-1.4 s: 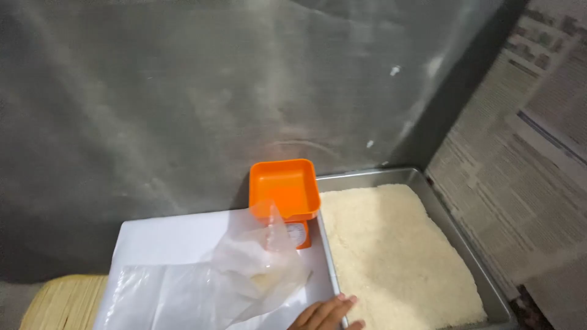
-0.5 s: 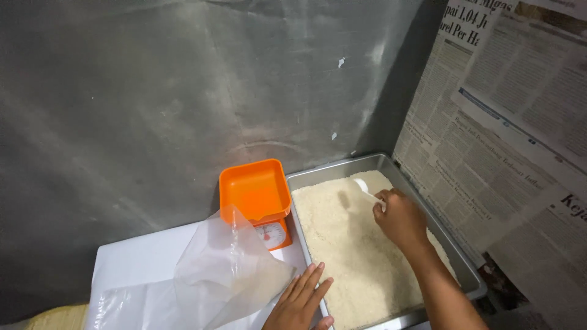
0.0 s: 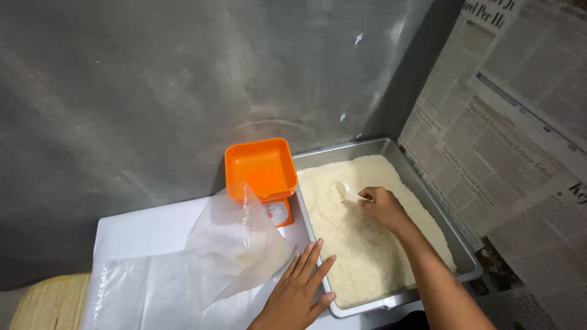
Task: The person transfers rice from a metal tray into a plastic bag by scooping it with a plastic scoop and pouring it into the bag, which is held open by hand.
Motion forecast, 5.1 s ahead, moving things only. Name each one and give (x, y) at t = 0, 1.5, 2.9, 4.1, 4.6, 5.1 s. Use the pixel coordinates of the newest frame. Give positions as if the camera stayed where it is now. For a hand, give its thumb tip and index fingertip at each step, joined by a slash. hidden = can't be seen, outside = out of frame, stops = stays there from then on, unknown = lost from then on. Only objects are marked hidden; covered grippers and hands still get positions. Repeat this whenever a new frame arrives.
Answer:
white plastic scoop: (347, 193) (237, 214) (364, 188) (299, 178) (231, 217) (218, 211)
left hand: (334, 295)/(333, 258) (179, 243)/(186, 240) (324, 286)/(320, 251) outside (177, 256)/(186, 255) (174, 256)/(182, 253)
right hand: (365, 205)/(360, 202) (279, 246)/(260, 220) (377, 203)/(376, 191) (324, 202)/(318, 188) (264, 250)/(253, 223) (261, 231)/(243, 218)

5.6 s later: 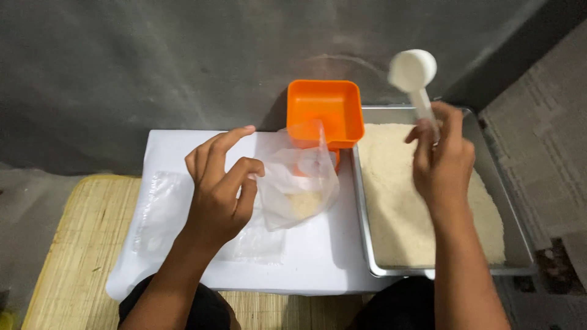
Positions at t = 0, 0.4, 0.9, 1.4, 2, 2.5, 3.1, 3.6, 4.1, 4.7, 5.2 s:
white plastic scoop: (415, 82) (419, 151) (419, 149) (353, 126) (306, 152) (306, 152) (425, 117) (470, 156) (413, 212) (411, 165) (417, 143)
clear plastic bag with rice: (297, 181) (299, 182) (297, 182) (296, 183) (298, 184) (297, 189) (308, 176) (310, 192) stops
left hand: (247, 169)/(261, 178) (251, 171)/(266, 180) (249, 171)/(264, 179) (252, 173)/(268, 177) (250, 172)/(264, 176) (252, 229)/(274, 229) (300, 222)/(296, 216) (393, 321)/(404, 306) (403, 223)/(397, 186) (417, 217)/(397, 190) (416, 218)/(397, 195)
right hand: (427, 123)/(428, 113) (430, 165)/(430, 158) (434, 161)/(429, 158) (382, 160)/(376, 141) (344, 184)/(333, 168) (352, 189)/(340, 170) (440, 148)/(439, 138) (484, 177)/(485, 168) (440, 211)/(436, 212) (427, 171)/(426, 171) (434, 158)/(430, 153)

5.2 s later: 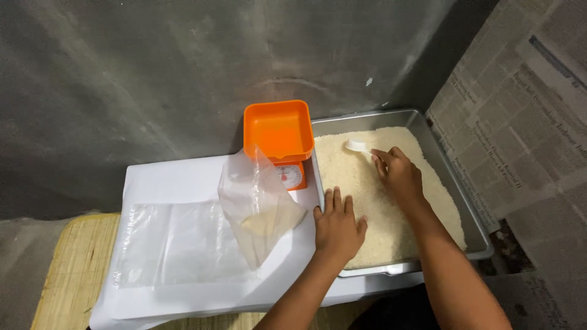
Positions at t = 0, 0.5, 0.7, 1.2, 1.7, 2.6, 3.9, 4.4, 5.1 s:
white plastic scoop: (360, 148) (353, 151) (354, 147) (351, 135) (343, 130) hidden (396, 147) (345, 130) (242, 163)
left hand: (364, 218)/(348, 198) (366, 217)/(346, 200) (366, 217)/(347, 200) (358, 216)/(348, 199) (353, 217)/(344, 197) (350, 220)/(343, 201) (353, 216)/(342, 197) (356, 225)/(342, 199) (223, 202)/(228, 187)
right hand: (376, 159)/(375, 156) (367, 164)/(365, 159) (368, 161)/(366, 155) (364, 153)/(362, 141) (349, 139)/(354, 125) (350, 188)/(356, 187) (390, 157)/(404, 139) (334, 147)/(350, 119) (254, 186)/(246, 142)

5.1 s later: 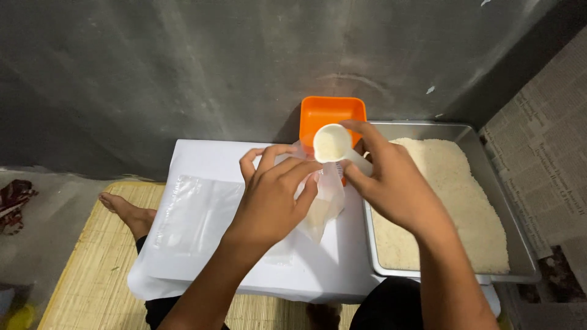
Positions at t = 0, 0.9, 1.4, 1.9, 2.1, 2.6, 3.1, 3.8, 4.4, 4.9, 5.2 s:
white plastic scoop: (338, 147) (322, 148) (338, 129) (363, 121) (363, 126) (371, 115) (373, 113) (372, 119) (406, 146) (400, 206) (420, 183)
clear plastic bag with rice: (320, 197) (315, 194) (311, 188) (306, 173) (312, 179) (318, 182) (320, 181) (320, 184) (319, 185) (322, 185) (325, 183)
left hand: (314, 181)/(319, 167) (293, 173)/(295, 162) (280, 157)/(290, 150) (264, 130)/(272, 112) (272, 136)/(281, 121) (299, 173)/(305, 166) (277, 163)/(281, 161) (285, 157)/(291, 158) (295, 178)/(304, 176) stops
right hand: (346, 170)/(344, 128) (345, 166)/(321, 143) (357, 169)/(325, 152) (370, 163)/(364, 151) (368, 162)/(362, 155) (379, 154)/(366, 141) (380, 157)/(374, 146) (385, 154)/(379, 150) (418, 165)/(420, 135) (410, 203)/(403, 191) (432, 192)/(424, 178)

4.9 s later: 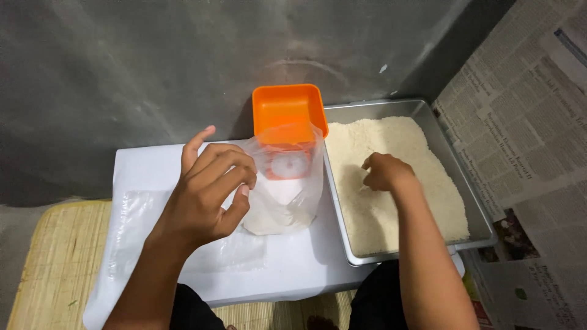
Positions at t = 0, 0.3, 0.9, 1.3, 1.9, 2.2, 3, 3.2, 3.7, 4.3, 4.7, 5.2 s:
white plastic scoop: (366, 186) (381, 161) (326, 131) (313, 144) (322, 148) (365, 140) (376, 153) (381, 136) (328, 142) (313, 143) (305, 148) (343, 123)
left hand: (243, 186)/(248, 191) (245, 185)/(250, 188) (246, 198)/(252, 200) (250, 203)/(259, 202) (253, 196)/(258, 199) (260, 195)/(266, 199) (254, 191)/(261, 196) (255, 194)/(260, 197) (254, 198)/(258, 202) (245, 192)/(249, 196) (238, 189)/(242, 193) (257, 222)/(255, 205)
right hand: (374, 182)/(367, 171) (394, 169)/(385, 155) (340, 152)/(339, 116) (334, 156)/(318, 127) (346, 153)/(342, 142) (368, 147)/(370, 130) (383, 163)/(386, 150) (389, 149)/(390, 134) (341, 160)/(344, 128) (335, 158)/(326, 139) (333, 157)/(328, 153) (357, 144)/(362, 132)

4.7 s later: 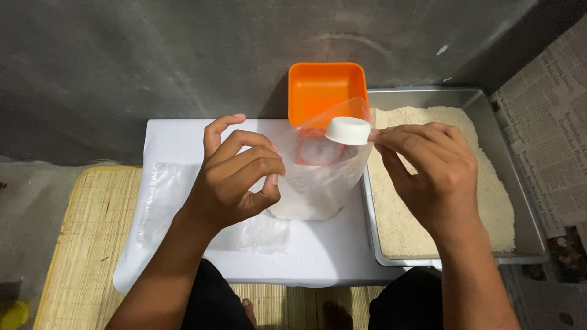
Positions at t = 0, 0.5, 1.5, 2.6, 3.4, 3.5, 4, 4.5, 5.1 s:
white plastic scoop: (353, 132) (400, 106) (413, 157) (377, 119) (338, 123) (337, 125) (407, 101) (415, 145) (410, 165)
clear plastic bag with rice: (319, 170) (319, 171) (319, 171) (319, 171) (325, 179) (325, 179) (306, 169) stops
left hand: (275, 171)/(279, 175) (290, 207)/(290, 189) (390, 232)/(396, 201) (320, 220)/(330, 223) (319, 201)/(311, 203) (318, 199)/(312, 202) (392, 276)/(394, 267) (385, 246)/(387, 210) (387, 247)/(385, 209)
right hand: (383, 145)/(380, 140) (413, 133)/(422, 119) (433, 166)/(426, 161) (402, 144)/(395, 129) (365, 149)/(361, 132) (362, 150)/(359, 135) (416, 121)/(423, 114) (431, 156)/(428, 151) (431, 169)/(424, 166)

